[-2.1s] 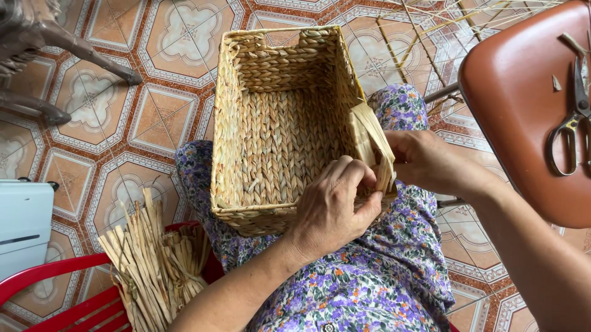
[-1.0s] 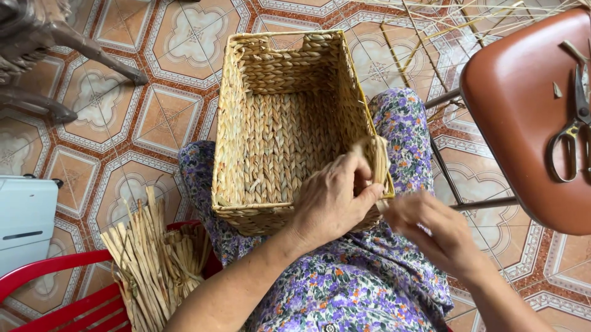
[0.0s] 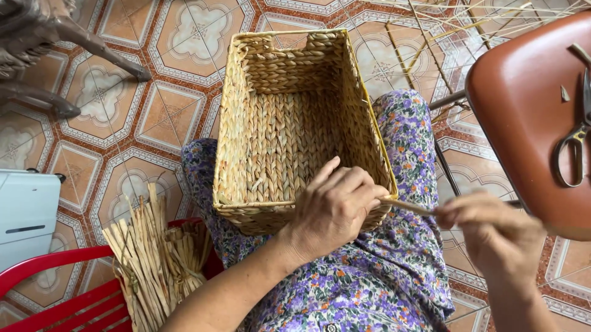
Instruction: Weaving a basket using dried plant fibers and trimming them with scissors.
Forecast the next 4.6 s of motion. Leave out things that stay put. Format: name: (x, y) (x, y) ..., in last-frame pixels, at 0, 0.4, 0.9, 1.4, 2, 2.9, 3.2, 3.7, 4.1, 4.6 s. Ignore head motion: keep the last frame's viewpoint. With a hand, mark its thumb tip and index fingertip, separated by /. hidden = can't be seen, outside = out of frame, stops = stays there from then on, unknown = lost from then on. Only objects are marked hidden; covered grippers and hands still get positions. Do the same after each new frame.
dried plant fiber strip: (425, 210) (398, 120) (444, 95) (444, 92) (479, 116) (521, 163) (512, 139) (411, 120) (394, 125) (392, 128)
left hand: (378, 201)/(383, 193) (378, 206)/(373, 194) (395, 185)/(383, 185) (290, 101)/(309, 123) (380, 203)/(373, 186) (375, 151)/(374, 143) (338, 156)/(341, 129) (380, 207)/(368, 201) (377, 205)/(369, 186) (377, 206)/(371, 181)
right hand: (473, 220)/(461, 219) (404, 98)/(409, 63) (446, 98)/(440, 79) (439, 92)/(440, 70) (480, 84)/(481, 69) (526, 151)/(496, 138) (525, 119)/(497, 114) (406, 101)/(392, 112) (384, 106)/(371, 120) (376, 116)/(367, 127)

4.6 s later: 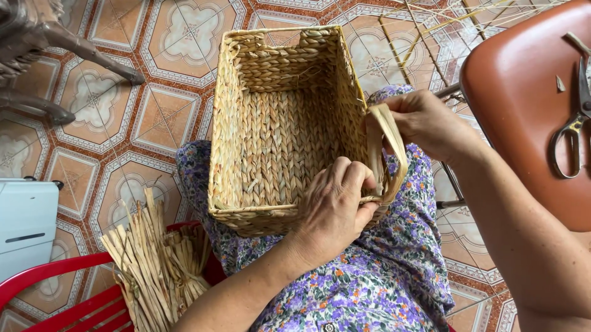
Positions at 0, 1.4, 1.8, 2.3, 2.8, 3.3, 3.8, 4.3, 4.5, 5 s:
rectangular woven basket: (287, 131) (289, 137) (289, 131) (269, 167) (259, 184) (272, 153) (292, 119) (284, 115) (281, 121) (284, 121)
dried plant fiber strip: (388, 127) (420, 260) (494, 219) (350, 122) (296, 118) (287, 127) (300, 139) (298, 123) (286, 115) (264, 105)
left hand: (373, 207)/(366, 182) (383, 195)/(363, 199) (383, 194)/(357, 201) (336, 203)/(314, 223) (217, 205)/(218, 225) (164, 168)/(189, 163) (201, 177)/(215, 163) (212, 165)/(216, 150) (221, 165)/(223, 156) (227, 167)/(224, 161)
right hand: (372, 116)/(362, 126) (404, 237)/(391, 216) (476, 223)/(448, 234) (347, 130)/(338, 136) (285, 130)/(286, 143) (273, 130)/(271, 131) (284, 147)/(286, 144) (285, 129)/(285, 125) (279, 118)/(276, 117) (267, 74)/(274, 27)

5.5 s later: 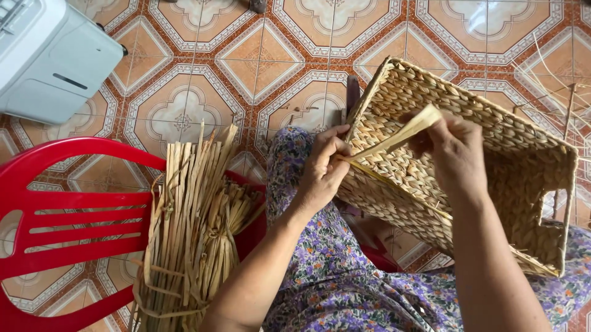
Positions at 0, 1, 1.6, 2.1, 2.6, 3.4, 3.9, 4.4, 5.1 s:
rectangular woven basket: (452, 168) (458, 170) (462, 172) (460, 169) (462, 167) (468, 165) stops
dried plant fiber strip: (406, 132) (371, 139) (365, 152) (342, 207) (334, 234) (388, 111) (390, 126) (378, 131) (374, 143)
left hand: (350, 162)/(350, 158) (340, 158)/(343, 151) (347, 156)/(348, 148) (344, 158)/(352, 149) (343, 158)/(355, 147) (355, 160)/(352, 151) (351, 165)/(348, 153) (354, 165)/(351, 147) (361, 154)/(354, 150)
right hand: (427, 114)/(408, 119) (376, 147)/(377, 152) (337, 201)/(338, 199) (354, 199)/(350, 186) (334, 192)/(323, 202) (397, 103)/(394, 96) (408, 102)/(400, 105) (390, 113)/(384, 117) (383, 170)/(386, 155)

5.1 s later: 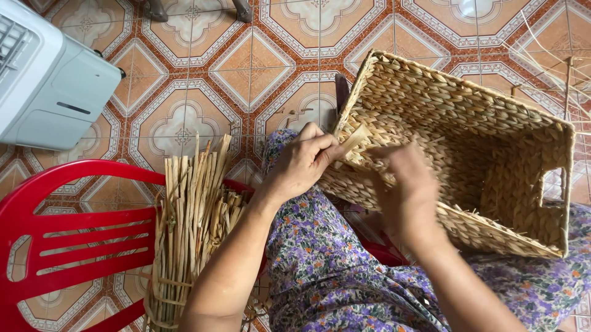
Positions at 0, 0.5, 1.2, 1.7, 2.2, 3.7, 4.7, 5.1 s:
dried plant fiber strip: (354, 140) (328, 217) (377, 216) (377, 96) (375, 120) (359, 137) (352, 221) (372, 231)
left hand: (342, 153)/(336, 149) (338, 151)/(332, 147) (337, 160)/(343, 156) (345, 153)/(340, 147) (349, 171)/(341, 154) (342, 164)/(337, 154) (343, 150)/(336, 148) (342, 169)/(349, 158)
right hand: (364, 166)/(366, 151) (327, 263)/(324, 258) (375, 206)/(365, 221) (391, 119)/(376, 92) (393, 101)/(387, 97) (381, 156)/(390, 139) (351, 205)/(341, 188) (358, 224)/(350, 205)

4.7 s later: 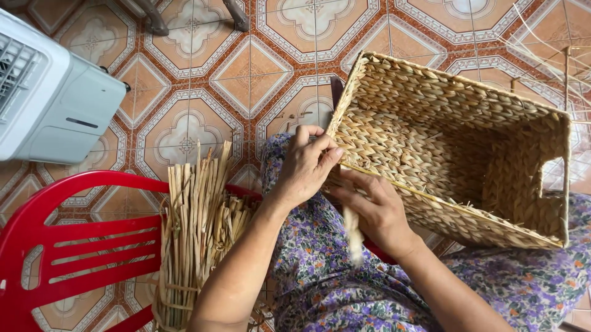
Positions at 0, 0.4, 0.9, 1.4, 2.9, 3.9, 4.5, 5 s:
dried plant fiber strip: (351, 221) (371, 231) (380, 108) (367, 133) (359, 149) (357, 193) (374, 193) (363, 131)
left hand: (339, 153)/(332, 151) (338, 171)/(344, 160) (342, 168)/(336, 164) (345, 172)/(336, 157) (347, 160)/(339, 158) (342, 168)/(350, 161) (354, 174)/(350, 165) (348, 161)/(339, 165)
right hand: (349, 206)/(339, 190) (357, 225)/(348, 206) (382, 104)/(402, 68) (382, 118)/(379, 114) (352, 179)/(357, 166) (360, 200)/(349, 213) (377, 165)/(354, 175) (366, 137)/(352, 126)

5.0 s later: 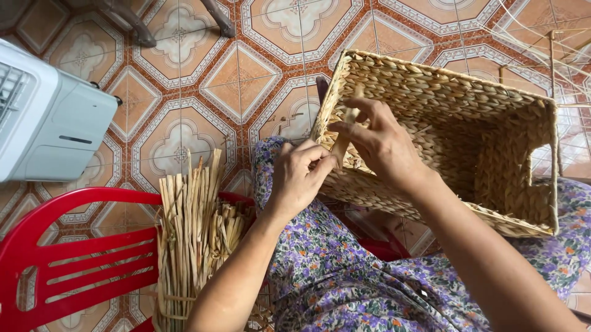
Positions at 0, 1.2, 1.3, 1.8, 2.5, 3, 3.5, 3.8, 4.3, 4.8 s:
dried plant fiber strip: (345, 129) (347, 142) (345, 144) (345, 153) (338, 201) (357, 204) (355, 152) (362, 123) (357, 152) (353, 155)
left hand: (335, 159)/(327, 164) (340, 173)/(333, 158) (339, 171)/(331, 155) (336, 160)/(332, 158) (337, 153)/(328, 158) (335, 169)/(339, 164) (342, 169)/(345, 166) (343, 156)/(339, 161) (352, 176)/(342, 161) (348, 180)/(339, 165)
right hand: (350, 135)/(334, 125) (357, 130)/(352, 131) (354, 132)/(349, 134) (361, 167)/(365, 152) (363, 201)/(341, 187) (358, 218)/(353, 204) (364, 135)/(362, 131) (369, 124)/(365, 102) (373, 141)/(367, 139) (367, 143)/(363, 139)

